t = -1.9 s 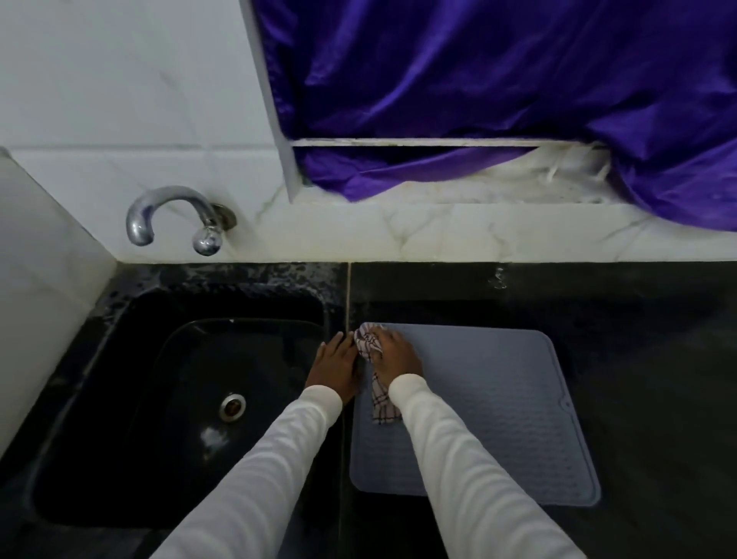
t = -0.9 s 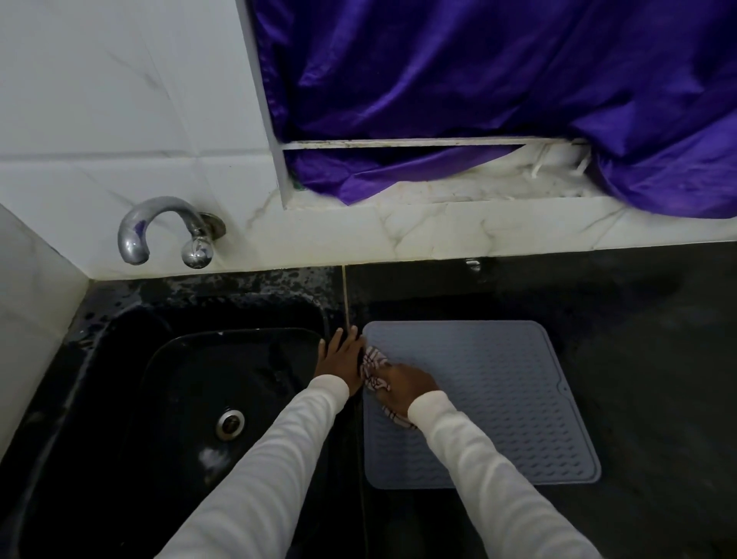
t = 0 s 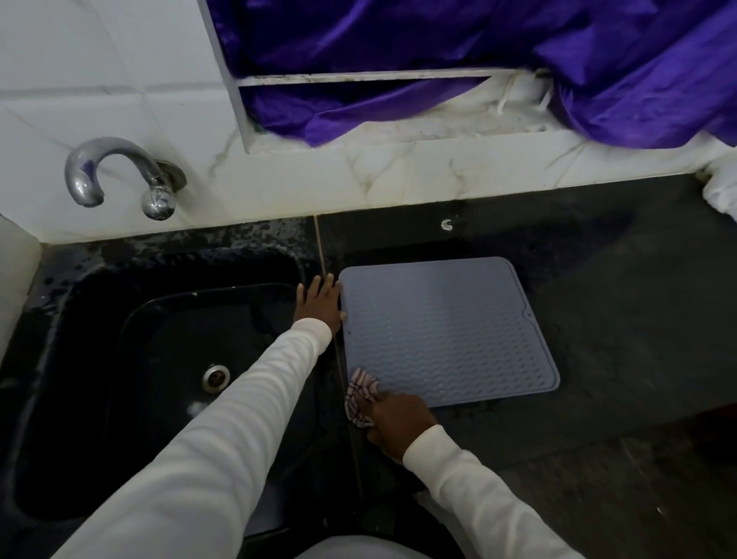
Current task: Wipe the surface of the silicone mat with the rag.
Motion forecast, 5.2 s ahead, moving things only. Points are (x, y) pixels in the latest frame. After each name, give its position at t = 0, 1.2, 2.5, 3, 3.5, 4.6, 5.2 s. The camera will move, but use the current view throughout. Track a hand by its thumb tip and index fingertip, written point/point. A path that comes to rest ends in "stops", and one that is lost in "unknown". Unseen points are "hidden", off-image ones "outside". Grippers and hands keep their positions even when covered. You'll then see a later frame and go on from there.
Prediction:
plaid rag: (363, 398) (523, 390) (365, 286) (505, 277) (376, 301) (380, 339) (511, 318)
left hand: (341, 310)/(337, 280) (366, 325)/(351, 297) (355, 304)/(341, 285) (354, 302)/(340, 282) (356, 306)/(341, 283) (355, 318)/(343, 295) (356, 318)/(344, 296)
right hand: (374, 424)/(359, 394) (522, 395)/(516, 374) (366, 281)/(371, 272) (508, 262)/(500, 245) (375, 319)/(367, 305) (403, 372)/(397, 355) (520, 320)/(523, 310)

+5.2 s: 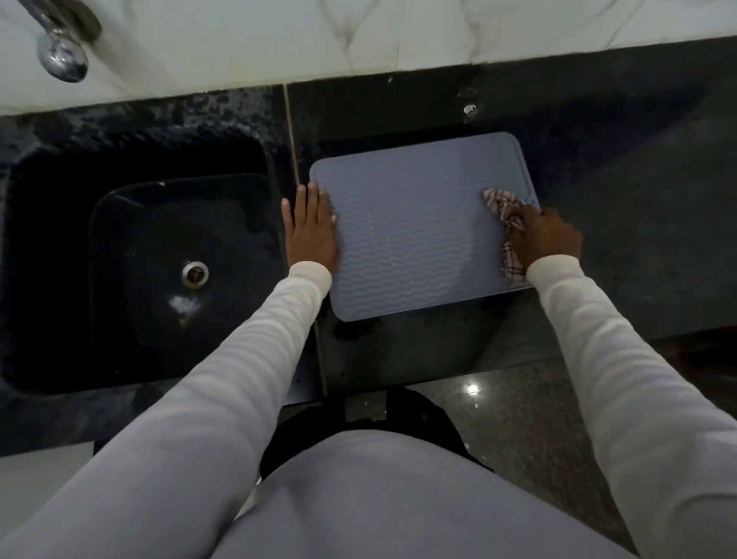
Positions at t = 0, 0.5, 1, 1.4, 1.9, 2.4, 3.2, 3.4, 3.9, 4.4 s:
plaid rag: (508, 222) (378, 230) (363, 240) (458, 234) (515, 218) (380, 239) (463, 209) (343, 240) (443, 227) (540, 212)
right hand: (518, 225)/(525, 213) (370, 259)/(375, 245) (368, 274)/(366, 255) (472, 249)/(471, 229) (517, 222)/(527, 210) (399, 268)/(383, 241) (465, 230)/(463, 206) (349, 273)/(350, 249) (462, 268)/(459, 238) (548, 241)/(552, 215)

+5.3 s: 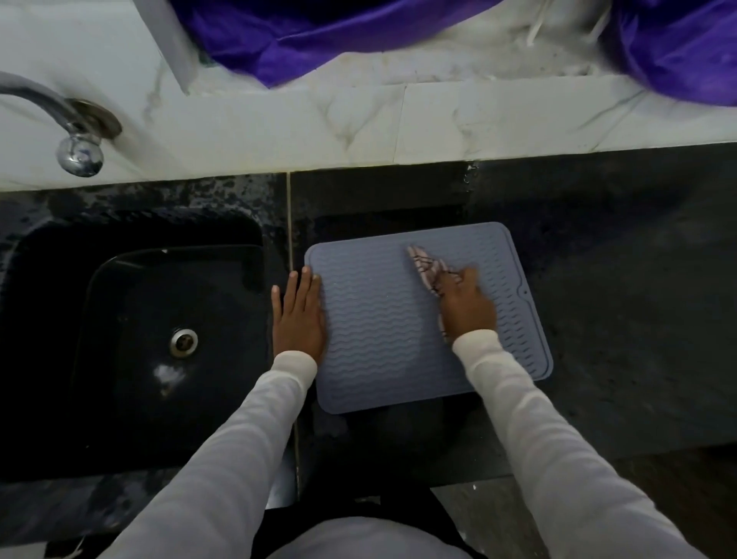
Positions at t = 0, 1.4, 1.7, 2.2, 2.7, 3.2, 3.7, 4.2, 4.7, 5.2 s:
plaid rag: (435, 277) (489, 233) (476, 230) (325, 267) (298, 242) (316, 255) (420, 237) (469, 227) (347, 301) (450, 286)
left hand: (315, 304)/(311, 275) (313, 307)/(311, 274) (314, 304)/(311, 273) (321, 309)/(303, 277) (320, 310)/(295, 279) (332, 315)/(318, 281) (314, 311)/(312, 278) (317, 310)/(314, 279) stops
right hand: (443, 299)/(448, 277) (500, 242)/(502, 235) (484, 244)/(486, 232) (321, 295)/(318, 267) (310, 248)/(303, 230) (318, 273)/(312, 258) (435, 253)/(431, 232) (477, 241)/(479, 228) (365, 324)/(353, 298) (465, 316)/(460, 291)

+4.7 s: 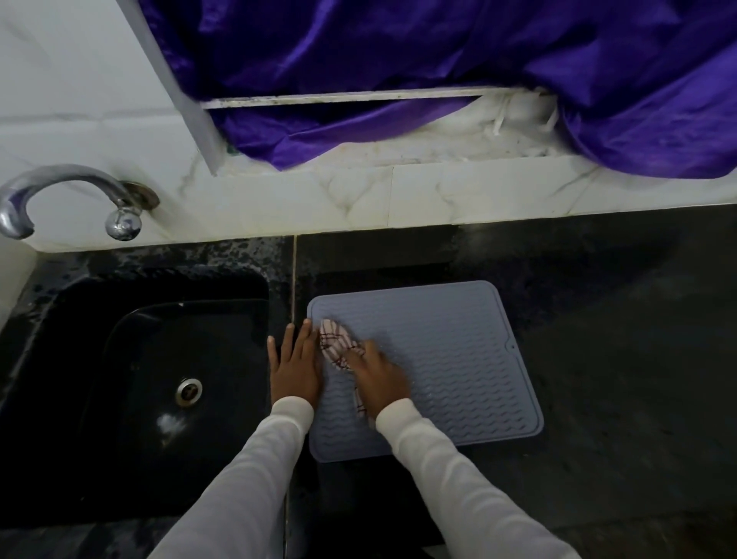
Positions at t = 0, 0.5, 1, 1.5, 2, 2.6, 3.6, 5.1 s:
plaid rag: (342, 349) (438, 336) (496, 329) (340, 382) (476, 359) (385, 366) (523, 370) (519, 367)
right hand: (358, 372)/(347, 347) (454, 366)/(449, 341) (508, 338)/(514, 336) (362, 429)/(350, 395) (492, 384)/(488, 361) (396, 386)/(396, 371) (532, 397)/(538, 376) (526, 389)/(532, 379)

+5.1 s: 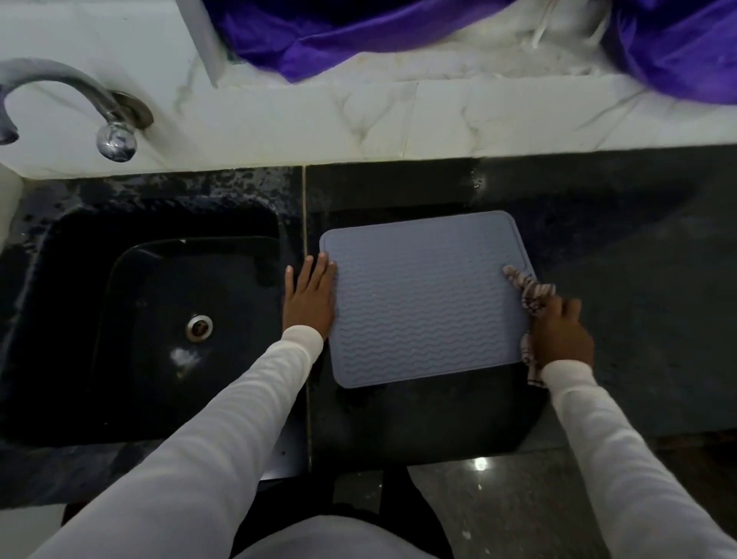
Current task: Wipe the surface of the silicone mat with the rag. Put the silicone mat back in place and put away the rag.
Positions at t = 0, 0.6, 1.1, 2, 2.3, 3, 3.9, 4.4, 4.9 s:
gray silicone mat: (435, 296) (435, 296) (435, 296) (435, 296) (435, 296) (439, 302) (413, 212) (413, 222) (410, 222)
plaid rag: (534, 304) (516, 320) (374, 418) (400, 434) (400, 434) (400, 434) hidden hidden hidden
left hand: (327, 290)/(327, 259) (329, 286)/(330, 258) (332, 298)/(327, 273) (345, 312)/(336, 290) (340, 309)/(337, 285) (339, 284)/(337, 249) (326, 196)/(317, 168) (327, 210)/(312, 186) (322, 220)/(314, 200)
right hand: (543, 324)/(549, 314) (517, 315)/(521, 301) (400, 421)/(378, 418) (525, 296)/(534, 263) (513, 293)/(532, 259) (518, 257)/(528, 230) (486, 194)/(495, 174) (485, 207)/(499, 189) (486, 212)/(495, 192)

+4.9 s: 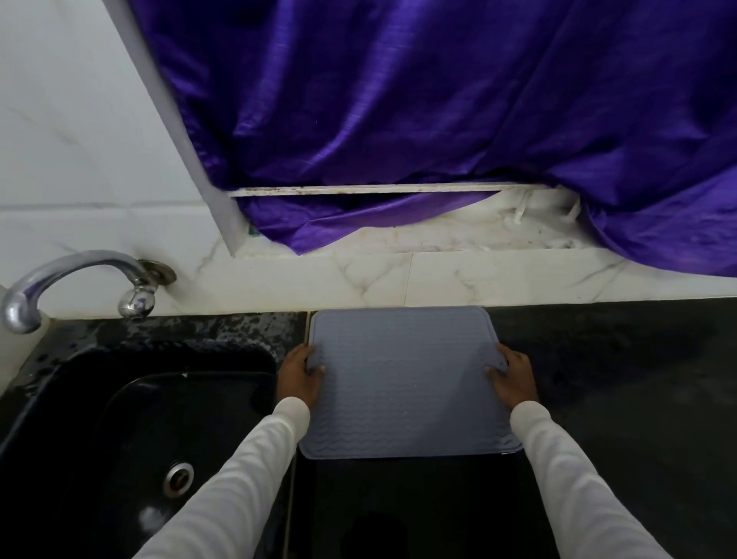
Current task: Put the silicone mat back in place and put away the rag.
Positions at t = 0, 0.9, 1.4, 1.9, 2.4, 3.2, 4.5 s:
gray silicone mat: (409, 380) (407, 378) (405, 375) (407, 376) (407, 373) (404, 361) (404, 361)
plaid rag: hidden hidden hidden hidden hidden outside (41, 550)
left hand: (321, 370)/(314, 349) (305, 409)/(310, 379) (310, 412)/(310, 381) (310, 444)/(311, 426) (313, 464)/(312, 435) outside outside
right hand: (488, 369)/(495, 347) (506, 397)/(503, 373) (500, 396)/(503, 373) (523, 427)/(524, 407) (518, 433)/(525, 425) outside outside

